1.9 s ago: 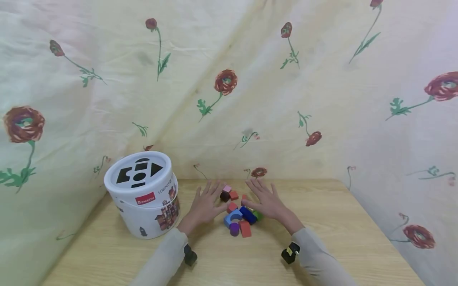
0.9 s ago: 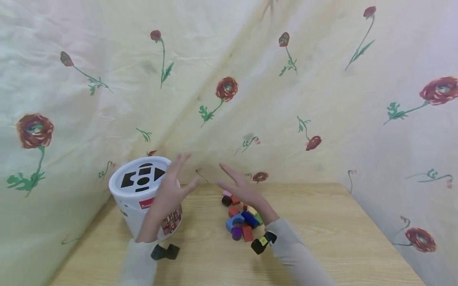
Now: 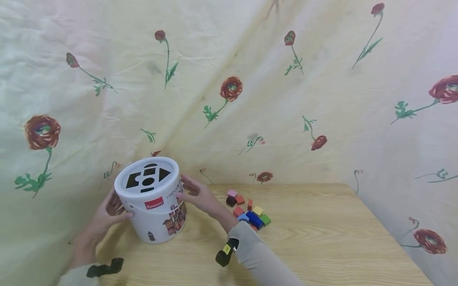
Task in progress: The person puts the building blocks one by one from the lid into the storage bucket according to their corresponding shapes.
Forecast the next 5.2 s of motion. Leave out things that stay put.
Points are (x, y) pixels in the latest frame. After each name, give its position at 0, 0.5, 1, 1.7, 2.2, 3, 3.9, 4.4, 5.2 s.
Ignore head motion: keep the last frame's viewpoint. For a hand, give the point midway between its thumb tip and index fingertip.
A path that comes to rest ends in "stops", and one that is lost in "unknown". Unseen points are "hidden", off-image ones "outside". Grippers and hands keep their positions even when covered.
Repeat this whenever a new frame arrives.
white shape-sorter bucket: (153, 200) (173, 196) (197, 192) (205, 192) stops
purple cylinder block: (241, 233) (241, 233) (241, 233) (241, 233) (241, 233) (241, 233) (241, 233) (241, 234) (238, 209)
left hand: (134, 195) (155, 189) (180, 185) (187, 183) (189, 167) stops
right hand: (186, 184) (204, 181) (228, 179) (235, 179) (241, 188) (247, 224) (247, 233) (247, 234) (246, 210)

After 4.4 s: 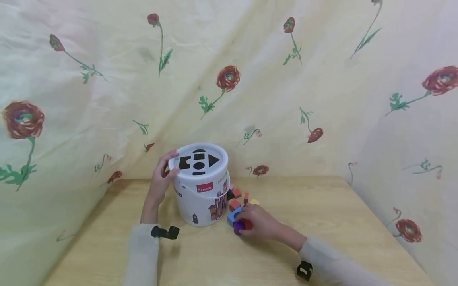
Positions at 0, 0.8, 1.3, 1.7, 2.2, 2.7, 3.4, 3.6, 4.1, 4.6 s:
purple cylinder block: (238, 227) (236, 203) (226, 166) (211, 157) (202, 155) (199, 159) (199, 164) hidden hidden hidden
right hand: (244, 228) (244, 203) (235, 166) (220, 156) (209, 154) (207, 159) (206, 163) (206, 163) (209, 161) (227, 159)

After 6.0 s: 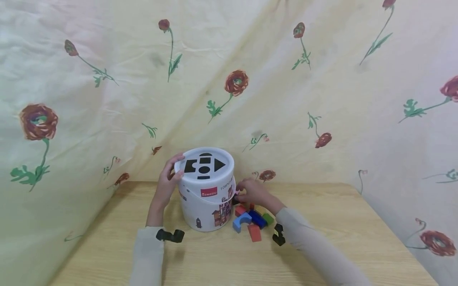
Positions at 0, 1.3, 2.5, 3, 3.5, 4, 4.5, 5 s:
dark brown block: (235, 199) (237, 196) (239, 193) (246, 180) (247, 168) (237, 156) (217, 156) (206, 160)
right hand: (242, 195) (240, 198) (244, 194) (251, 181) (252, 169) (243, 156) (223, 155) (213, 158)

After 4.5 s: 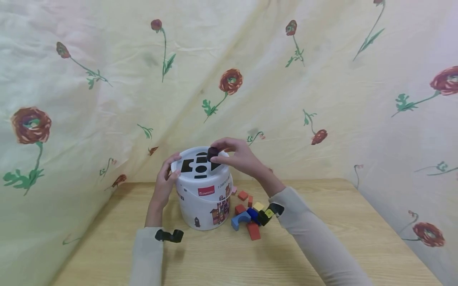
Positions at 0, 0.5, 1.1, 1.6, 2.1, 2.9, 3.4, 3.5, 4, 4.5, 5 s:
dark brown block: (213, 154) (203, 159) (202, 162) (202, 163) hidden hidden hidden hidden hidden hidden hidden
right hand: (219, 154) (210, 157) (209, 160) (210, 161) (209, 164) (216, 155) (233, 157) (237, 161) (257, 183) (260, 197) (253, 206)

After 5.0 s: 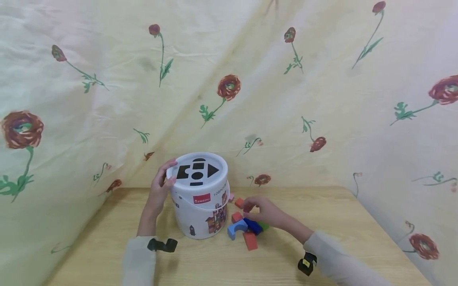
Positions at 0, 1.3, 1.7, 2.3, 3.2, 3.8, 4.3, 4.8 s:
light blue arch block: (236, 227) (231, 231) (232, 230) (230, 209) (200, 167) (185, 172) stops
right hand: (250, 213) (237, 234) (236, 232) (237, 210) (205, 169) (190, 174) stops

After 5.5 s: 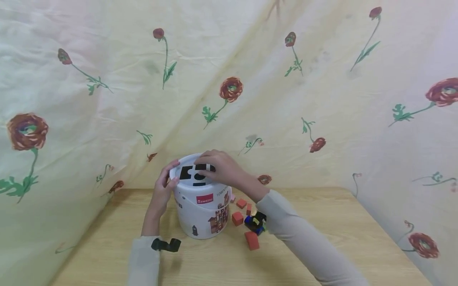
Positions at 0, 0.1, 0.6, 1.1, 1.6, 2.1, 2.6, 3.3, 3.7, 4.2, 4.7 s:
right hand: (205, 169) (212, 168) (246, 177) (250, 200) (246, 216) (244, 218) stops

